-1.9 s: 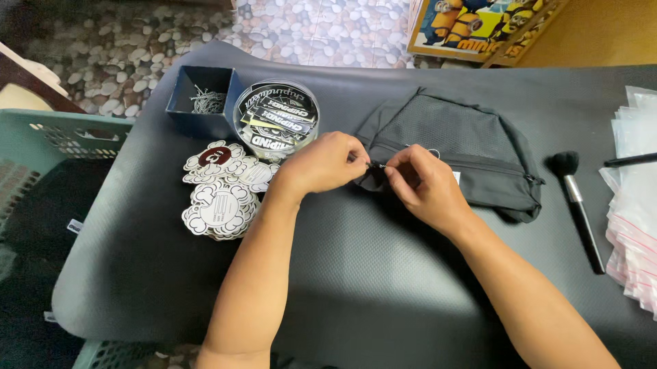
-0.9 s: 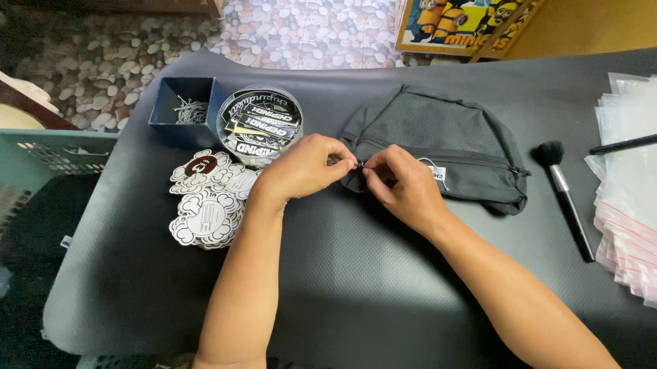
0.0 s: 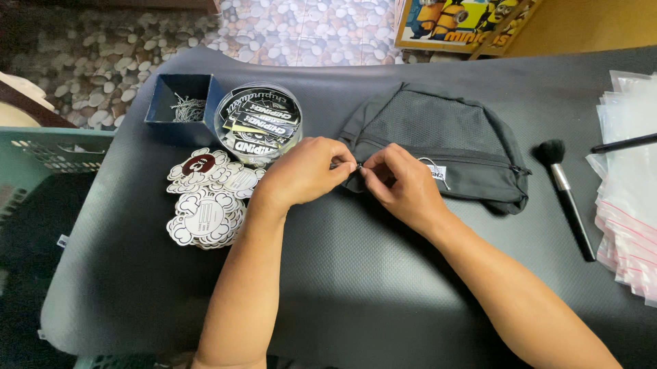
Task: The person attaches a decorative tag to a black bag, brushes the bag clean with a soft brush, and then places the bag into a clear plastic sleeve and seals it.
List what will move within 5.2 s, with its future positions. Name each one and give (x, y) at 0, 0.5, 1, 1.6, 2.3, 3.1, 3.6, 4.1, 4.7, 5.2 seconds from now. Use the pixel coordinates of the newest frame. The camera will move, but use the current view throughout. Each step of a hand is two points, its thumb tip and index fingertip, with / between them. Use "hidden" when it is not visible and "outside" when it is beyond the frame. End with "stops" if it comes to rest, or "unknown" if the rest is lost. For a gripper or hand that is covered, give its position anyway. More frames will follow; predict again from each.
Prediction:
left hand: (352, 165)/(352, 170) (349, 168)/(351, 174) (345, 170)/(346, 179) (344, 177)/(347, 184) (342, 183)/(347, 185) (344, 183)/(350, 184) (341, 184)/(342, 184) (339, 183)/(333, 181) stops
right hand: (364, 172)/(369, 168) (361, 172)/(367, 167) (358, 175)/(362, 168) (355, 181)/(351, 167) (352, 189)/(353, 179) (354, 188)/(360, 180) (354, 191)/(358, 183) (355, 188)/(353, 183) stops

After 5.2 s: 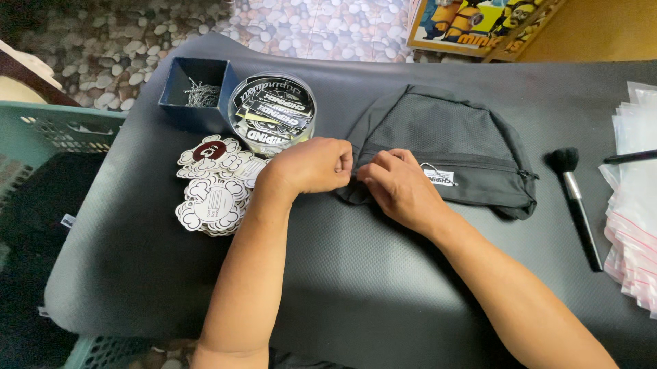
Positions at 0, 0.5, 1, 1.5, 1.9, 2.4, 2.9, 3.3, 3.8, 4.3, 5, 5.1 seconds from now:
black zippered bag: (439, 153) (439, 153) (439, 153) (439, 153) (439, 153) (439, 153) (437, 153) (440, 168) (437, 177) stops
thin gray tag string: (427, 164) (426, 165) (426, 170) (425, 168) (367, 187) (363, 186) (362, 185) (360, 200) stops
left hand: (351, 175)/(339, 175) (349, 174)/(339, 176) (347, 171)/(337, 176) (347, 172)/(337, 177) (357, 174)/(358, 172) (366, 161)/(356, 165) (364, 158)/(354, 163) (365, 171)/(354, 176) (370, 158)/(368, 160) (369, 143)/(366, 146) (195, 153)/(172, 153) (207, 156)/(186, 163)
right hand: (367, 181)/(364, 178) (367, 187)/(366, 181) (357, 189)/(363, 179) (354, 188)/(362, 179) (376, 161)/(383, 164) (394, 195)/(399, 179) (409, 210)/(409, 179) (409, 213)/(410, 203) (389, 193)/(382, 189) (368, 180)/(373, 171) (373, 178)/(375, 169) (374, 179)/(375, 169)

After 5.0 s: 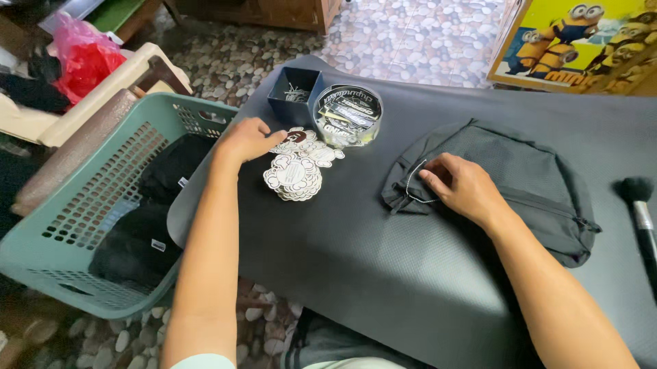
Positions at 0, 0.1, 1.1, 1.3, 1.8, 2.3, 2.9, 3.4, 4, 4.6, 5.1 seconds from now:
maroon and white skull-and-crossbones tag: (294, 136) (297, 136) (304, 102) (429, 122) (466, 130) (465, 128) (457, 136) (446, 142) (442, 144) stops
left hand: (285, 135)/(268, 135) (292, 138)/(275, 144) (281, 95)/(276, 99) (413, 112)/(403, 119) (431, 154)/(414, 150) (421, 160)/(417, 160) (415, 161)/(410, 160) (435, 150)/(435, 143) (433, 149)/(433, 145) (435, 140)/(431, 142) (434, 140)/(434, 144)
right hand: (424, 175)/(428, 170) (424, 176)/(428, 169) (442, 153)/(443, 152) (466, 135)/(449, 145) (476, 140)/(488, 128) (480, 152)/(472, 123) (460, 147)/(458, 133) (454, 148)/(460, 141) (449, 150)/(454, 146) stops

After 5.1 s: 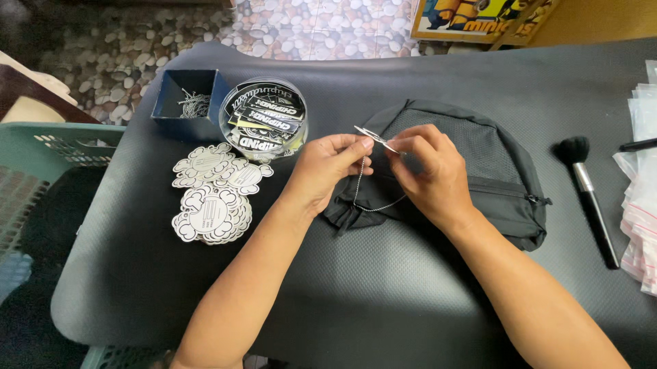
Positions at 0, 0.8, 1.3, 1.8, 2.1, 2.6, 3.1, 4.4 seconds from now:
maroon and white skull-and-crossbones tag: (378, 140) (386, 128) (377, 111) (395, 127) (386, 124) (384, 125) (383, 137) (384, 143)
left hand: (371, 140)/(372, 142) (369, 141)/(372, 142) (361, 130)/(358, 138) (380, 147)/(373, 157) (375, 145)/(368, 154) (373, 150)/(376, 144) stops
right hand: (392, 150)/(392, 147) (395, 142)/(391, 146) (398, 151)/(420, 144) (369, 154)/(385, 142) (373, 156)/(387, 152) (373, 153)/(382, 154) (374, 153)/(379, 152) (384, 151)/(396, 144)

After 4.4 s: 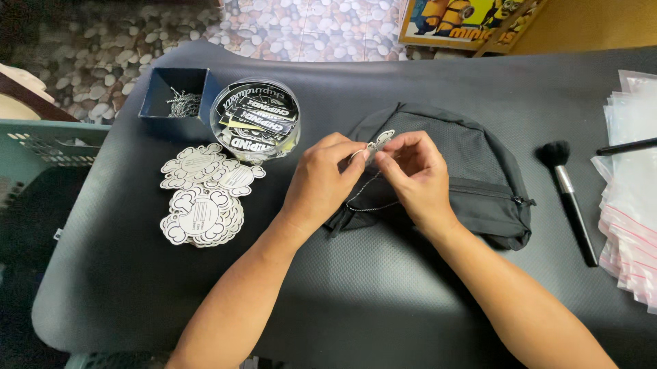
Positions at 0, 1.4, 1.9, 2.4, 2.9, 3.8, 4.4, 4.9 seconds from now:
thin gray tag string: (348, 202) (349, 203) (350, 203) (348, 203) (344, 202) (351, 205) (369, 172) (378, 165)
maroon and white skull-and-crossbones tag: (377, 145) (381, 146) (381, 145) (381, 146) (370, 148) (362, 171) (362, 185) (361, 187)
left hand: (363, 155)/(369, 147) (369, 158)/(375, 151) (369, 160)/(376, 151) (366, 159)/(372, 153) (367, 157)/(367, 154) (358, 142)/(356, 147) (372, 154)/(376, 154) (376, 156)/(379, 135)
right hand: (377, 153)/(388, 146) (377, 153)/(388, 144) (376, 154)/(388, 146) (373, 156)/(383, 130) (365, 161)/(373, 146) (388, 213)/(396, 205) (382, 174)/(384, 172) (386, 165)/(389, 151)

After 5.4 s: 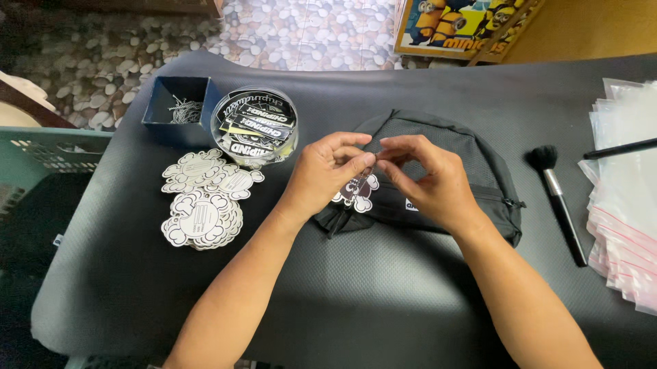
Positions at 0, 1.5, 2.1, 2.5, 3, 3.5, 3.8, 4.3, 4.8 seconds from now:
thin gray tag string: (373, 167) (375, 169) (376, 170) (376, 174) (382, 169) (380, 156) (374, 158) (368, 162) (368, 161)
maroon and white skull-and-crossbones tag: (356, 190) (361, 192) (362, 191) (363, 194) (364, 188) (359, 179) stops
left hand: (370, 158)/(370, 138) (375, 171)/(376, 159) (373, 173)/(373, 169) (374, 174)/(374, 171) (372, 180)/(372, 173) (368, 171)/(364, 166) stops
right hand: (380, 162)/(382, 145) (381, 162)/(384, 159) (384, 164)/(387, 166) (380, 174)/(381, 170) (396, 161)/(394, 166) (406, 150)/(405, 154) (377, 175)/(378, 171) (372, 180)/(379, 178) (373, 179)/(380, 177)

